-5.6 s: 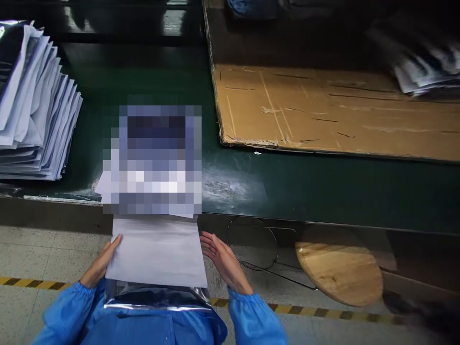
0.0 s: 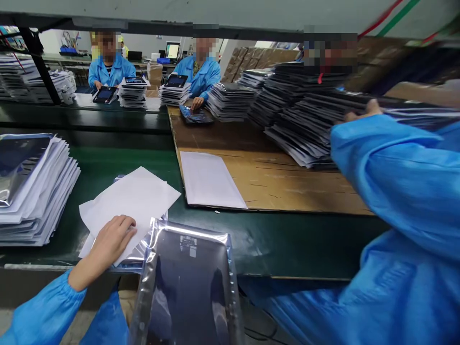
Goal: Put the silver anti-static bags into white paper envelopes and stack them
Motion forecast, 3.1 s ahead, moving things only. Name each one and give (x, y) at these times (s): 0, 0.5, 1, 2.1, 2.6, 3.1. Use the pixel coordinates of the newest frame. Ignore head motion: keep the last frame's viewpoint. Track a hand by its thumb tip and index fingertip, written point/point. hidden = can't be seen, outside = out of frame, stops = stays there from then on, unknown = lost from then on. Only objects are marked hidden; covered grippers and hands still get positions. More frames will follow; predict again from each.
white paper envelope: (129, 206) (131, 204) (132, 205) (121, 228) (124, 232) (109, 258)
left hand: (137, 233)/(137, 230) (127, 234)/(139, 227) (108, 252)/(123, 234) (103, 292)/(106, 298) (103, 311)/(107, 313) (79, 297)/(93, 282)

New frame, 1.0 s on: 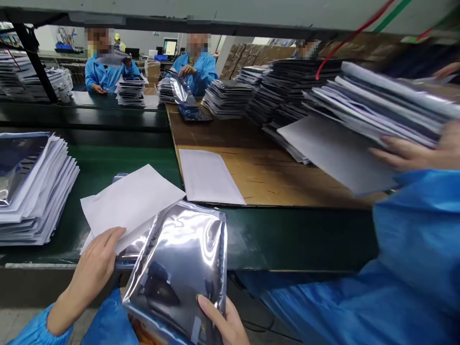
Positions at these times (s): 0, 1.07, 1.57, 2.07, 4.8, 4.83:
white paper envelope: (132, 203) (122, 225) (125, 229) (111, 256) (287, 286) (278, 266)
left hand: (109, 250)/(124, 232) (106, 289)/(109, 295) (106, 307)/(110, 309) (81, 294)/(94, 280) (127, 284)/(135, 260) (127, 284)/(135, 260)
right hand: (199, 291)/(198, 288) (192, 285)/(196, 295) (180, 305)/(179, 300) unknown

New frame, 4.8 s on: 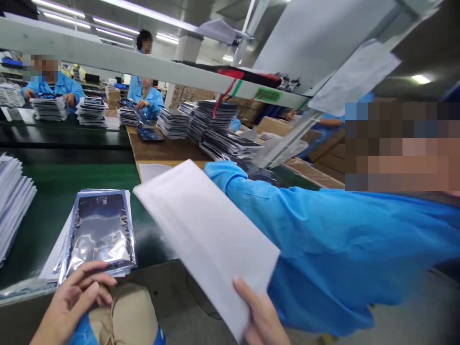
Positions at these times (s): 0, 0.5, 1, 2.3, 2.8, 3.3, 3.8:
white paper envelope: (207, 241) (163, 184) (167, 186) stops
silver anti-static bag: (100, 233) (100, 233) (99, 234) hidden hidden (157, 279) (140, 293)
white paper envelope: (56, 255) (56, 255) hidden (111, 221) (98, 215) (115, 217) (105, 228)
left hand: (96, 284)/(104, 266) (68, 257)/(66, 253) (74, 236)/(71, 245) (88, 230)/(86, 215) (112, 237)/(109, 237) (84, 256)/(105, 240) (74, 286)/(72, 290)
right hand: (234, 276)/(229, 260) (165, 194)/(166, 192) (126, 240)/(130, 229) unknown

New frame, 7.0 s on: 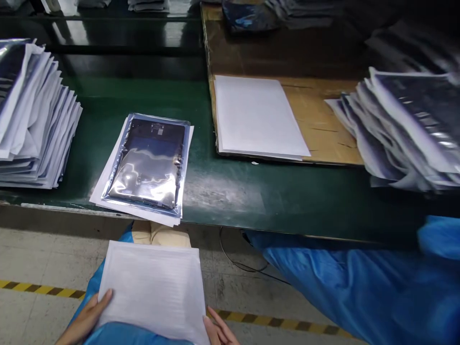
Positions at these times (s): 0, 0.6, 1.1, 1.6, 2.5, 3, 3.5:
white paper envelope: (152, 292) (206, 301) (320, 95) (271, 113) stops
silver anti-static bag: (148, 163) (148, 163) (148, 163) (140, 170) hidden hidden (184, 246)
white paper envelope: (102, 184) hidden hidden hidden (137, 173) (141, 159) (148, 159)
left hand: (114, 286)/(118, 290) (133, 344)/(153, 311) (111, 172)/(110, 157) (108, 166)/(106, 173) (155, 177)/(157, 176) (144, 181)/(162, 172) (113, 206)/(146, 186)

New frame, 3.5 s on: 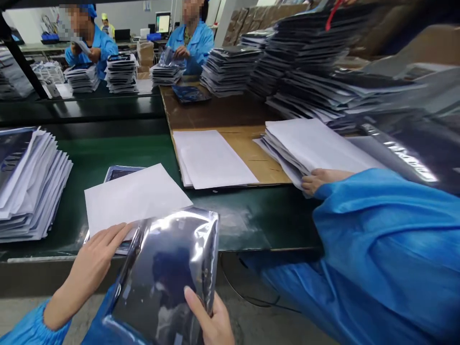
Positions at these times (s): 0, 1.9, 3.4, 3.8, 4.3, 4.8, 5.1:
silver anti-static bag: (169, 283) (159, 257) hidden outside hidden hidden hidden
white paper envelope: (135, 201) (117, 224) (146, 344) (147, 321) (151, 325) (202, 299) (226, 154)
left hand: (103, 249)/(130, 227) (93, 290)/(95, 294) outside outside/(109, 336) outside/(115, 338) (119, 313)/(140, 274) (99, 253)/(106, 243)
right hand: (188, 283)/(185, 283) (157, 276)/(161, 265) outside outside outside unknown

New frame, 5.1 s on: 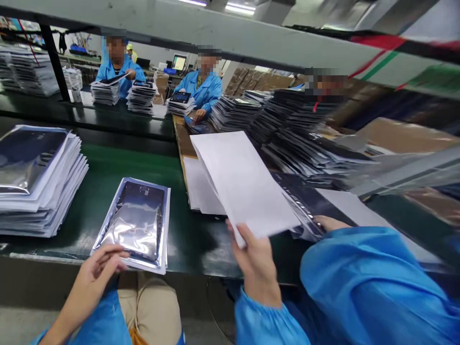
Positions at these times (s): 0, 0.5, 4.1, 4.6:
white paper envelope: (243, 185) (224, 190) stops
silver anti-static bag: (135, 221) (135, 221) hidden (170, 264)
white paper envelope: (165, 235) (165, 235) (132, 210) (127, 215)
left hand: (124, 255)/(125, 247) (102, 232)/(100, 229) (124, 247)/(138, 227) (105, 266)/(100, 274)
right hand: (236, 225)/(244, 213) (192, 231)/(193, 226) unknown

